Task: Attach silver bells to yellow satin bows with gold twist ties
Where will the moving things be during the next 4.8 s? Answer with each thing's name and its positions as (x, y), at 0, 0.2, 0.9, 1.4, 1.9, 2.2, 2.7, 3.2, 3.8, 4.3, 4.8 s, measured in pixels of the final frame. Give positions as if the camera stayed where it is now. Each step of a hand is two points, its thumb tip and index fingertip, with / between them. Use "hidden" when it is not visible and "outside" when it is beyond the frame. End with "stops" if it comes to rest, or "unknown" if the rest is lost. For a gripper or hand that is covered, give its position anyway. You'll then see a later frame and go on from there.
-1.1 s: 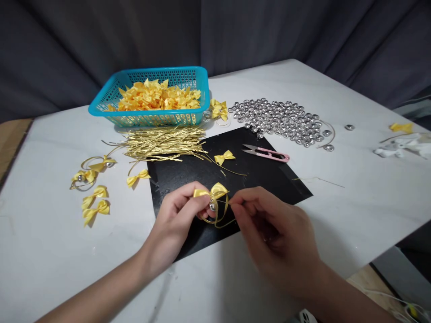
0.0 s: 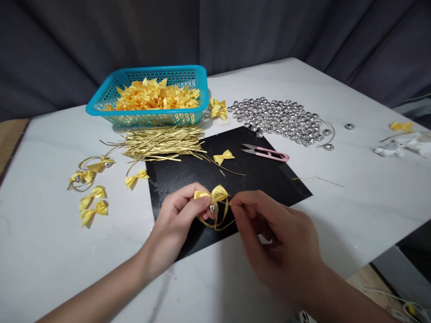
left hand: (210, 195)/(211, 213) (211, 195)/(211, 213) (214, 194)/(212, 216) (212, 193)/(212, 215) (213, 194)/(211, 216) (213, 195)/(212, 216) (214, 195)/(212, 214) (215, 196)/(212, 220) (216, 199)/(210, 221) (216, 198)/(213, 224) (216, 201)/(214, 229)
right hand: (240, 212)/(234, 216) (240, 212)/(232, 216) (240, 217)/(235, 219) (241, 217)/(237, 220) (239, 216)/(235, 218) (240, 217)/(236, 220) (238, 217)/(235, 219) (233, 218)/(224, 217) (234, 218)/(225, 220) (233, 218)/(219, 221) (234, 220)/(224, 228)

